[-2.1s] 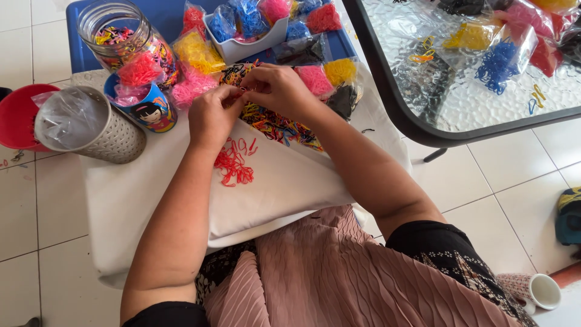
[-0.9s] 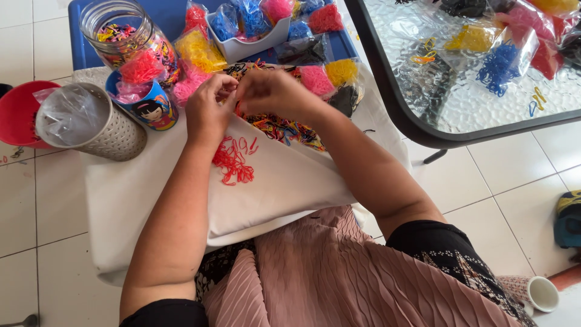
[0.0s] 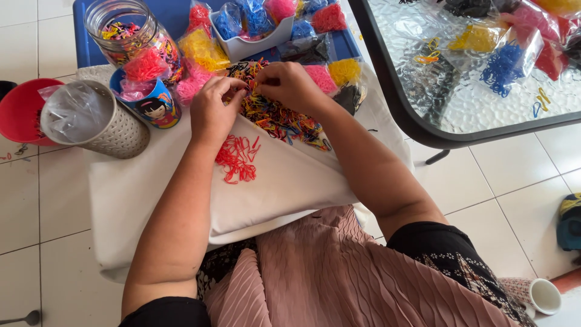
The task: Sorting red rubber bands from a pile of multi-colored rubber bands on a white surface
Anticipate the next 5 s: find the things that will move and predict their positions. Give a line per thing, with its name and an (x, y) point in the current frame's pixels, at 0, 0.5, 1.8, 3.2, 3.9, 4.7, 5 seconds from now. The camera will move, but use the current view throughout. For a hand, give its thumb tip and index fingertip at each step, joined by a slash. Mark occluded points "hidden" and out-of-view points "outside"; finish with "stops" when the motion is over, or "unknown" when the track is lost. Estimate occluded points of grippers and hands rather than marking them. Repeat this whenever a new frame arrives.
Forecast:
left hand: (243, 92)/(245, 85) (250, 87)/(246, 82) (241, 85)/(240, 84) (229, 73)/(237, 81) (248, 93)/(245, 92) (239, 88)/(242, 85) (245, 92)/(245, 87)
right hand: (256, 92)/(257, 87) (253, 93)/(253, 88) (259, 77)/(252, 74) (275, 92)/(265, 94) (295, 121)/(288, 68) (275, 62)/(269, 66) (280, 70)/(279, 70)

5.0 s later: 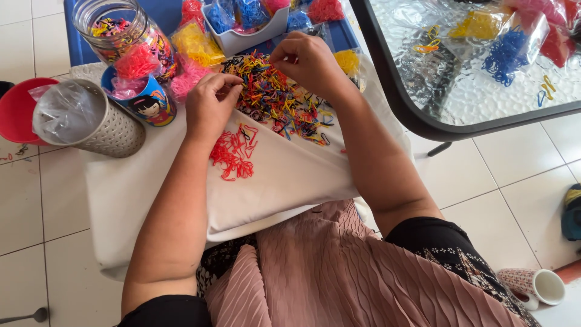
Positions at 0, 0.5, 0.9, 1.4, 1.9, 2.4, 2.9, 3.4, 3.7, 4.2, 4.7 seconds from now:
small tangle of rubber bands: hidden hidden hidden hidden hidden (248, 82) (246, 79) (247, 81) (246, 80) (238, 111) hidden
right hand: (275, 63)/(273, 63) (257, 85)/(250, 71) (256, 76)/(255, 72) (251, 84)/(253, 81) (250, 84)/(252, 86) (252, 81)/(246, 79) (255, 80)/(244, 73) (247, 86)/(238, 76) (251, 82)/(239, 73) (248, 115)/(237, 115) (262, 81)/(259, 77)

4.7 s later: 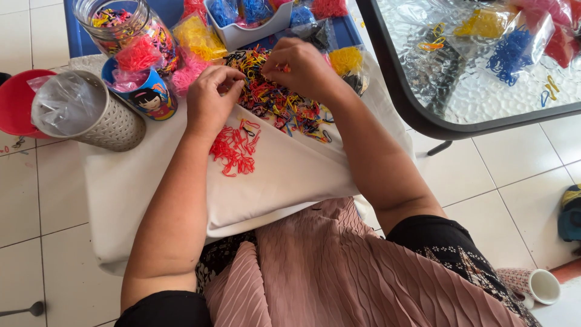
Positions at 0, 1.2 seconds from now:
right hand: (265, 77)/(262, 73) (244, 118)/(243, 119)

